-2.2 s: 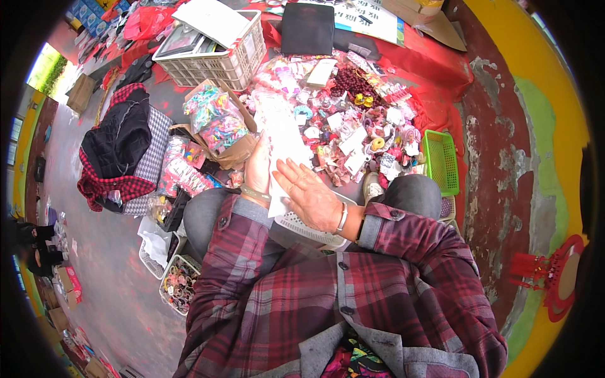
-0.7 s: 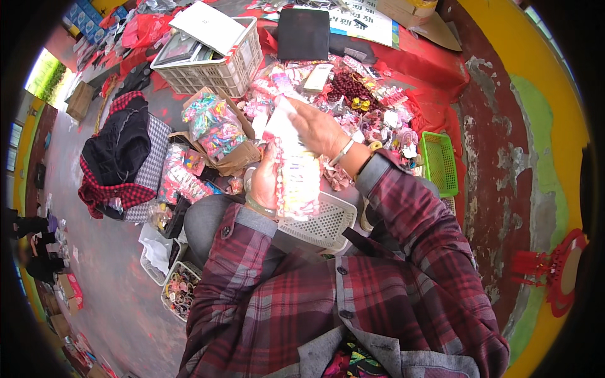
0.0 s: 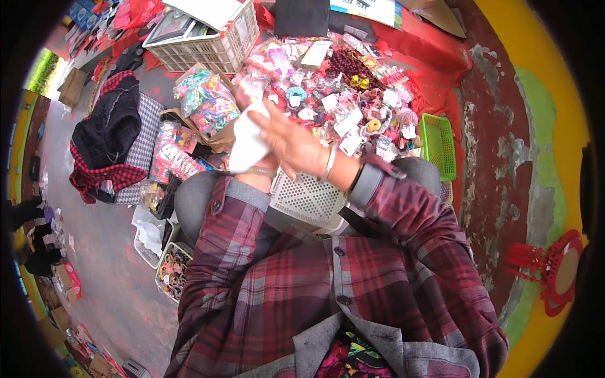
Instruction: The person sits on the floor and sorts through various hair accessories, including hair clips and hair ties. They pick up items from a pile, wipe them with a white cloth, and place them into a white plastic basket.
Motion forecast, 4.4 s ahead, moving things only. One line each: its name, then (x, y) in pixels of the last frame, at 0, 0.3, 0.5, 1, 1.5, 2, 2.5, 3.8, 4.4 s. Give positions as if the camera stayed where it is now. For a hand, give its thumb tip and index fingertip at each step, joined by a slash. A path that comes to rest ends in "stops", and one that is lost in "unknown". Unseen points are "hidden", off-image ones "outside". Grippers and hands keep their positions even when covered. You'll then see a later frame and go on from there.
white wiping cloth: (249, 140) (261, 158) (281, 124) (286, 74) (336, 161) (334, 163) hidden (332, 201) (337, 149)
pack of pink hair clips: (251, 102) (249, 105) (266, 105) (282, 118) (255, 117) (302, 141) hidden (314, 176) (314, 176)
left hand: (248, 122)/(262, 107) (251, 113)/(253, 111) (263, 113)/(265, 108) (271, 114)/(272, 104) (235, 110)/(234, 104) (214, 111)/(215, 105) (184, 122)/(189, 115) (190, 174)/(182, 181) (178, 175)/(176, 171)
right hand: (268, 133)/(259, 113) (278, 160)/(271, 130) (292, 124)/(294, 97) (297, 86)/(292, 66) (316, 140)/(309, 141) (303, 144)/(316, 145) (318, 179)/(318, 180) (342, 192)/(332, 187) (341, 140)/(337, 138)

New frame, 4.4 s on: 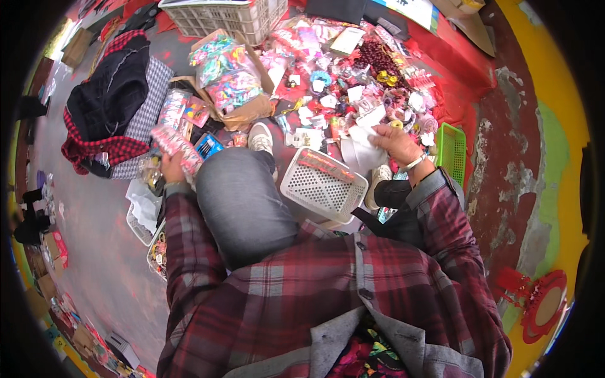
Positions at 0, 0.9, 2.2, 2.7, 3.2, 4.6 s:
white wiping cloth: (363, 149) (306, 161) (308, 130) (300, 135) (292, 125) (308, 98)
pack of pink and multicolored hair clips: (178, 151) (285, 95) (297, 98) (287, 100) (300, 100) (293, 116)
left hand: (180, 152)/(177, 148) (260, 101)/(282, 82) (263, 98)/(310, 87) (238, 98)/(286, 79) (258, 110)/(293, 93) (263, 108)/(297, 88)
right hand: (370, 141)/(364, 137) (321, 192)/(307, 156) (301, 186)/(288, 146) (300, 193)/(286, 152) (292, 185)/(276, 140) (290, 176)/(282, 126)

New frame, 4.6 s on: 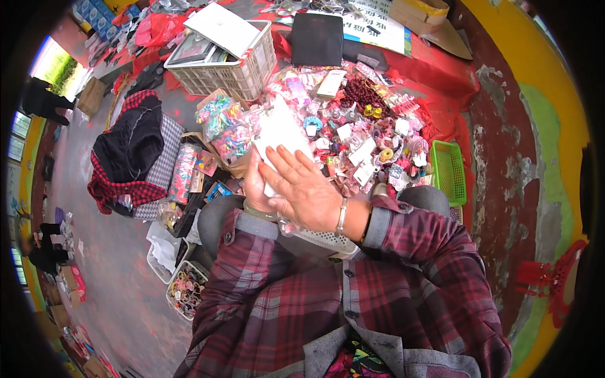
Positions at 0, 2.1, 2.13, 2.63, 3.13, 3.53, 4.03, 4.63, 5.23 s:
white wiping cloth: (282, 140) (353, 116) (343, 116) (300, 195) (293, 145) (294, 148) (293, 141) (303, 154) (295, 199)
pack of pink and multicolored hair clips: (276, 156) (327, 186) (318, 182) (302, 159) (306, 180) (306, 183) (305, 182) (292, 172) (276, 152)
left hand: (252, 152)/(275, 134) (306, 168)/(331, 157) (306, 171)/(327, 160) (262, 147)/(301, 136) (273, 149)/(301, 137) (271, 150)/(295, 135) (273, 150)/(296, 137) (262, 144)/(292, 132) (251, 146)/(280, 131)
right hand: (276, 201)/(264, 163) (340, 130)/(339, 128) (336, 128)/(335, 127) (309, 186)/(300, 153) (290, 146)/(291, 114) (288, 155)/(285, 117) (290, 154)/(285, 118) (297, 169)/(291, 134) (284, 197)/(278, 159)

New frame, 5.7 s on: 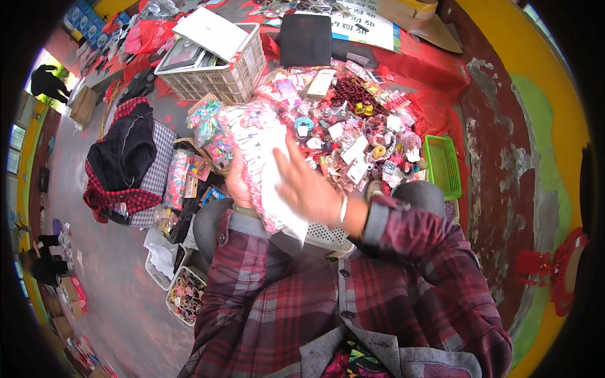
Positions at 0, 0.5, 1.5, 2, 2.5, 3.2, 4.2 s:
white wiping cloth: (282, 189) (273, 145) (273, 226) (288, 215) (313, 152) (306, 150) (289, 154)
pack of pink and multicolored hair clips: (259, 156) (295, 184) (271, 161) (258, 161) (284, 168) (281, 133) (272, 147)
left hand: (236, 151)/(265, 133) (269, 157)/(287, 144) (237, 143)/(269, 135) (226, 145)/(258, 128) (251, 144)/(277, 132) (234, 149)/(258, 145) (242, 147)/(269, 129)
right hand: (279, 183)/(279, 145) (268, 126)/(274, 109) (278, 229)/(261, 198) (289, 224)/(272, 189) (310, 132)/(303, 122) (313, 149)/(309, 136) (283, 188)/(272, 154)

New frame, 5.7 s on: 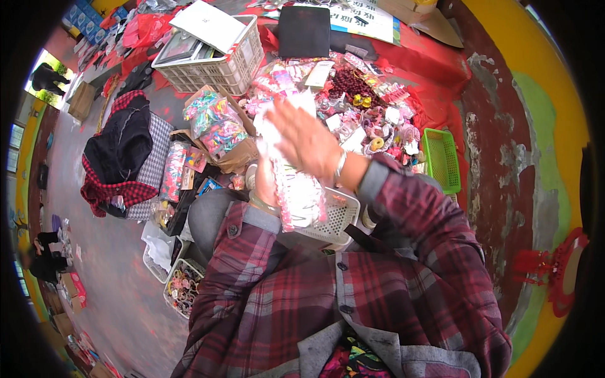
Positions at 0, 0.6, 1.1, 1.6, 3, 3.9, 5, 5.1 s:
white wiping cloth: (282, 121) (266, 127) (269, 129) (283, 137) (281, 131) (286, 169) (318, 130) (307, 136)
pack of pink and multicolored hair clips: (296, 178) (294, 172) (296, 175) (286, 163) (300, 171) (255, 147) (242, 144) (241, 143)
left hand: (258, 138)/(291, 124) (264, 141)/(297, 130) (266, 139)/(296, 127) (254, 135)/(287, 120) (273, 139)/(301, 129) (228, 139)/(255, 120) (209, 142)/(225, 116) (213, 142)/(233, 114)
right hand: (280, 149)/(272, 117) (273, 141)/(267, 107) (280, 147)/(269, 117) (282, 148)/(275, 115) (283, 115)/(279, 98) (290, 203)/(274, 175) (339, 113)/(316, 115) (322, 126)/(299, 124)

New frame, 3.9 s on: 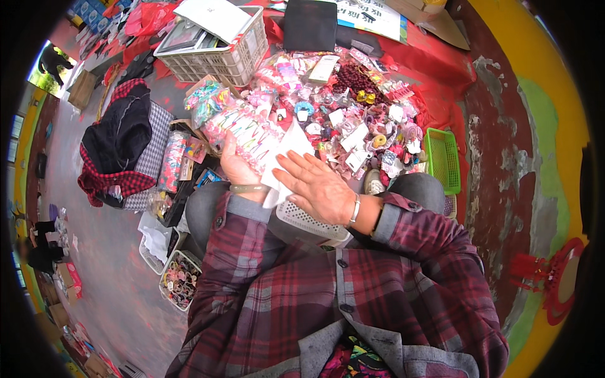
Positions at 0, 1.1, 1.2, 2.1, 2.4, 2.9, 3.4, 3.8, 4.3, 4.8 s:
white wiping cloth: (286, 163) (321, 124) (310, 130) (333, 127) (282, 142) (265, 131) (291, 118) (295, 143) (310, 133) (326, 111)
pack of pink and multicolored hair clips: (255, 140) (242, 136) (241, 135) (273, 132) (269, 118) (281, 104) (302, 155) (312, 177) (313, 180) (319, 164)
left hand: (228, 131)/(256, 112) (208, 133)/(225, 107) (212, 133)/(233, 105) (279, 147)/(274, 121) (250, 137)/(280, 115) (258, 135)/(281, 115) (302, 152)/(311, 138) (321, 172)/(334, 164) (325, 175)/(332, 158) (321, 171)/(329, 163)
right hand: (290, 198)/(274, 169) (343, 108)/(318, 109) (325, 120)/(301, 118) (342, 117)/(326, 125) (290, 152)/(283, 121) (275, 138)/(272, 101) (291, 108)/(287, 80) (289, 134)/(307, 130) (303, 125)/(319, 129) (336, 87)/(341, 97)

